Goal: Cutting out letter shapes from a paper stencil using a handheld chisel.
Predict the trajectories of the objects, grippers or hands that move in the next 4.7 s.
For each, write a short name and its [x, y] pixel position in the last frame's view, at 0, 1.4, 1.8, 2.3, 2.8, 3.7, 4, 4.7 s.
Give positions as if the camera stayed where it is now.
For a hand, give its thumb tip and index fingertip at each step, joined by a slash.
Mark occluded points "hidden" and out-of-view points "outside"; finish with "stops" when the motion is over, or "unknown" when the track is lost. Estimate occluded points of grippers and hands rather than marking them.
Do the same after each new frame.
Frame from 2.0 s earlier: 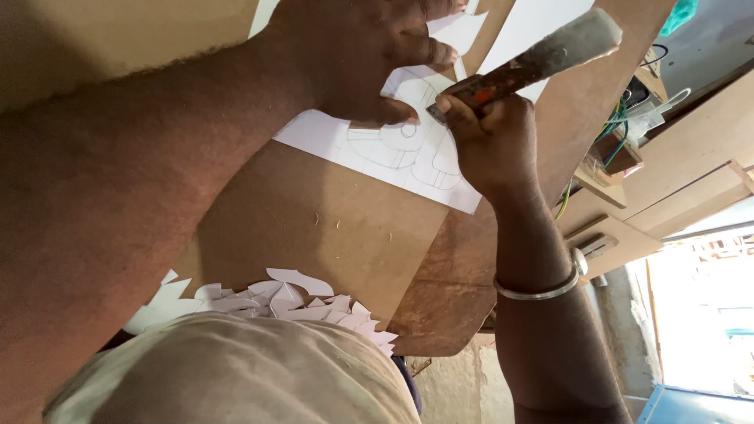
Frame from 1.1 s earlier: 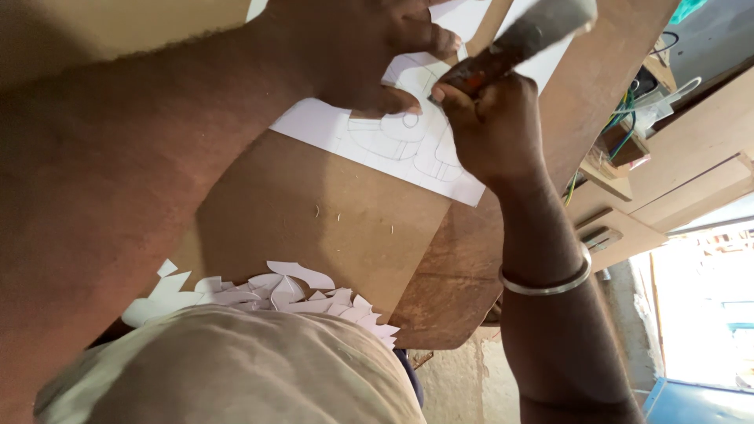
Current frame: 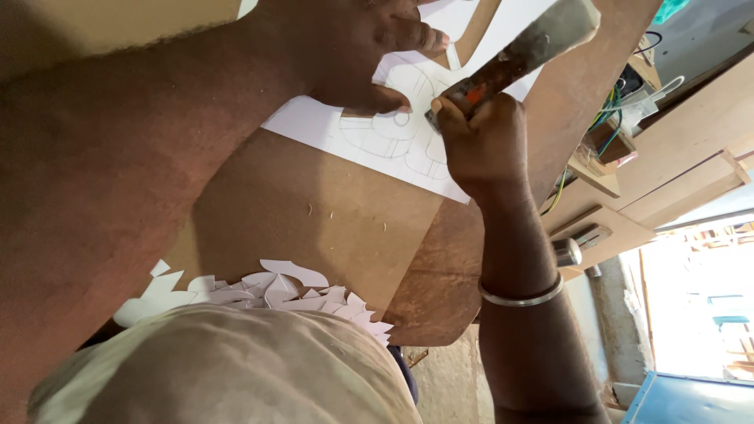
flat metal chisel: [514, 61] [508, 26] [518, 31] [531, 47] [555, 193] [582, 175] [579, 156] [558, 155]
white paper stencil sheet: [418, 71] [418, 71] [418, 71] [418, 71] [418, 71] outside outside outside
left hand: [401, 114]/[440, 36] [399, 115]/[435, 42] [400, 113]/[439, 38] [399, 114]/[438, 42] [400, 118]/[435, 49] [403, 130]/[435, 81] [403, 130]/[432, 81] [415, 137]/[443, 75]
right hand: [440, 103]/[449, 122] [442, 66]/[459, 91] [445, 77]/[456, 99] [450, 88]/[463, 114] [508, 166]/[501, 165] [528, 132]/[521, 131] [512, 119]/[500, 117] [519, 133]/[498, 133]

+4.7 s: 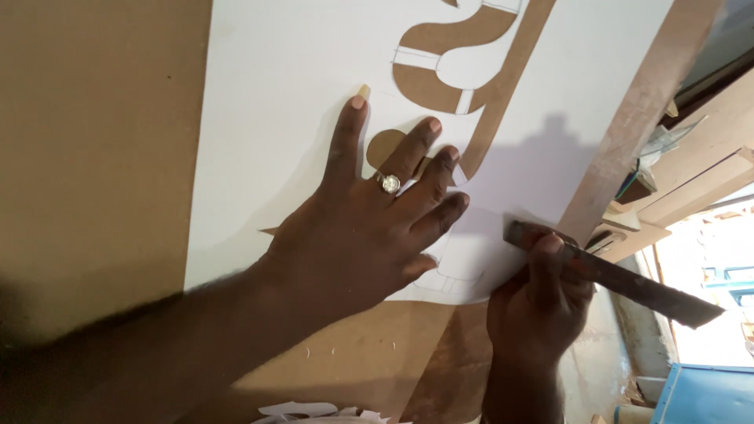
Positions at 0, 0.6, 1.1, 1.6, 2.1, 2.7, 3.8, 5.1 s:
flat metal chisel: [610, 274] [638, 299] [589, 301] [578, 273] [636, 339] [609, 240] [607, 226] [614, 223]
white paper stencil sheet: [424, 94] [463, 112] [483, 92] [581, 111] [566, 103] [550, 114] stops
left hand: [430, 270]/[457, 192] [411, 347]/[403, 314] [395, 266]/[391, 256] [398, 188]/[377, 63] [423, 267]/[449, 182] [413, 279]/[428, 189] stops
right hand: [555, 240]/[528, 238] [607, 274]/[555, 258] [573, 291]/[539, 272] [528, 254]/[494, 262] [537, 343]/[515, 331] [492, 200]/[488, 195] [492, 193]/[486, 191] [471, 214]/[472, 214]

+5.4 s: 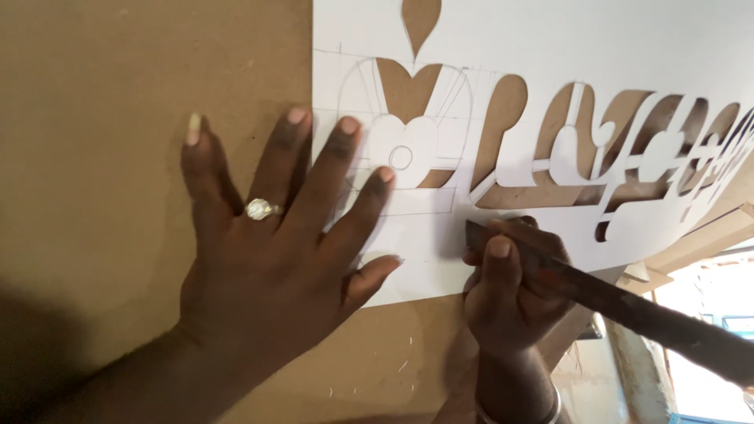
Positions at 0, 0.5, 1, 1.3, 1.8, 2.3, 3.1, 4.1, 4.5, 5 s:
flat metal chisel: [619, 300] [566, 315] [566, 147] [543, 138] [536, 119] [528, 95] [493, 90] [505, 88] [508, 81] [478, 71]
white paper stencil sheet: [571, 124] [599, 147] [631, 203] [589, 221] stops
left hand: [397, 263]/[376, 176] [393, 278]/[380, 179] [379, 273]/[356, 169] [376, 275]/[351, 173] [369, 273]/[351, 172] [370, 274]/[351, 166] [370, 275]/[349, 168] [365, 274]/[344, 170] stops
right hand: [502, 240]/[500, 227] [462, 280]/[456, 269] [430, 137]/[422, 137] [426, 134]/[419, 141] [428, 129]/[419, 140] [411, 133]/[411, 153] [408, 151]/[420, 160] [391, 115]/[385, 133] [392, 110]/[389, 136] [380, 121]/[388, 155]

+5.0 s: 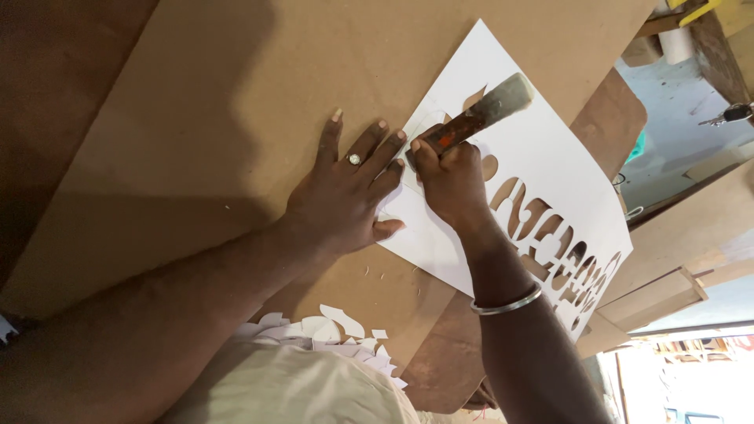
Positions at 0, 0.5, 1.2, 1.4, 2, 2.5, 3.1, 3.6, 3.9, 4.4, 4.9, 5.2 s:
flat metal chisel: [469, 122] [464, 121] [497, 174] [484, 168] [492, 181] [482, 179] [486, 198] [487, 197] [486, 197] [486, 199] [484, 219] [468, 256]
white paper stencil sheet: [514, 194] [514, 194] [514, 194] [514, 194] [514, 194] [520, 217] [508, 220] [508, 219] [508, 219] [508, 219] [500, 237] [495, 248]
long white paper cutout: hidden hidden [416, 190] [416, 190] [417, 191] [392, 208] hidden hidden hidden hidden [354, 286] [343, 307]
left hand: [396, 226]/[395, 160] [397, 227]/[394, 160] [395, 226]/[393, 162] [396, 225]/[397, 152] [394, 224]/[396, 172] [387, 217]/[394, 165] [384, 202]/[401, 162] [369, 208]/[390, 173] [370, 207]/[388, 174] [376, 229]/[392, 193] [389, 252]/[385, 201] [393, 225]/[393, 168]
right hand: [417, 140]/[417, 161] [415, 150]/[422, 171] [440, 169]/[436, 170] [429, 164]/[426, 166] [429, 179]/[426, 178] [427, 183]/[426, 184] [428, 191]/[426, 186] [429, 192]/[428, 186] [428, 192]/[427, 185] [427, 192]/[426, 185] [425, 211]/[426, 203] [409, 239]/[410, 232]

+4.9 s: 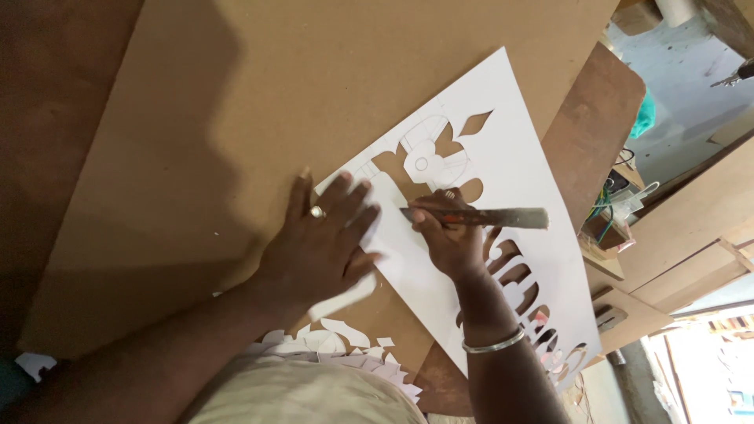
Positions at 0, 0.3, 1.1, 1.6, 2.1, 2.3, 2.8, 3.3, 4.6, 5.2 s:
flat metal chisel: [475, 217] [460, 255] [499, 242] [512, 244] [505, 220] [503, 217] [492, 204] [485, 192] [494, 206] [497, 211]
white paper stencil sheet: [492, 233] [484, 246] [525, 210] [513, 216] [500, 224] stops
long white paper cutout: [344, 298] [334, 319] [307, 374] stops
left hand: [380, 259]/[371, 209] [381, 232]/[376, 176] [397, 300]/[379, 260] [409, 259]/[426, 210] [410, 242]/[420, 198] stops
right hand: [415, 213]/[416, 205] [401, 244]/[401, 236] [470, 196]/[473, 184] [462, 212]/[459, 200] [440, 212]/[443, 209] [440, 211]/[442, 211] [437, 209]/[439, 211] [437, 208]/[441, 207] [440, 218]/[441, 228] [442, 222]/[438, 237]

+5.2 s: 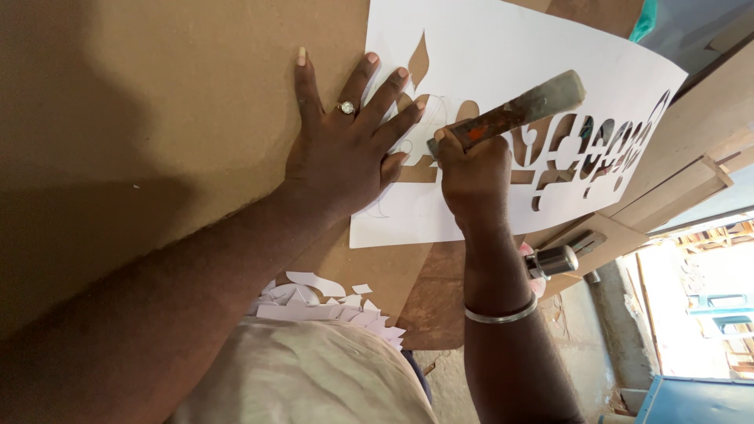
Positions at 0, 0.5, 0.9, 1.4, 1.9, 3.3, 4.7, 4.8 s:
flat metal chisel: [507, 117] [518, 124] [527, 82] [521, 74] [512, 53] [531, 77] [526, 112] [525, 113]
right hand: [442, 135]/[437, 153] [447, 137]/[441, 150] [456, 84]/[456, 85] [452, 86]/[454, 88] [445, 84]/[448, 86] [459, 106]/[457, 118] [457, 134]/[451, 154] [458, 139]/[452, 156]

